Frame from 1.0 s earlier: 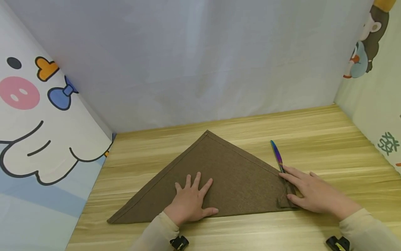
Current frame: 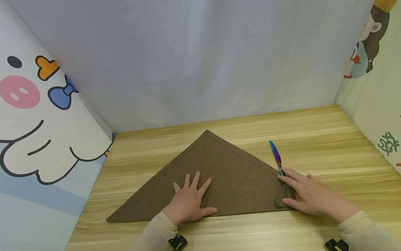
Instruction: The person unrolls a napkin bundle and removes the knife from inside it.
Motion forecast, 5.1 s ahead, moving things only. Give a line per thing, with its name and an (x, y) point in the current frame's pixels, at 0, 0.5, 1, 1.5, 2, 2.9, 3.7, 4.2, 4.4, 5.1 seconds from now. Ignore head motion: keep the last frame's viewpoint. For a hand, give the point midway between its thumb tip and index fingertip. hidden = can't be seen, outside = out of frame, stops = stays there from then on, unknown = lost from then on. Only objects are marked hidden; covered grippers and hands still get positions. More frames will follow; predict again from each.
right hand: (272, 184) (273, 183) (279, 184) (273, 192) (279, 193) (293, 190) (300, 189) (307, 188) (304, 182) (272, 174)

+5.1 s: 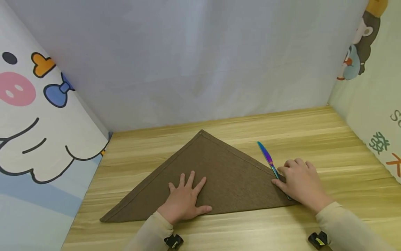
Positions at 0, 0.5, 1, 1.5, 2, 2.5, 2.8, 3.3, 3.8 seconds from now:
iridescent table knife: (274, 169) (270, 170) (268, 171) (267, 170) (267, 170) (268, 168) (269, 167) (268, 160) hidden
right hand: (268, 173) (266, 172) (267, 173) (269, 175) (271, 174) (273, 172) (274, 170) (276, 164) unknown

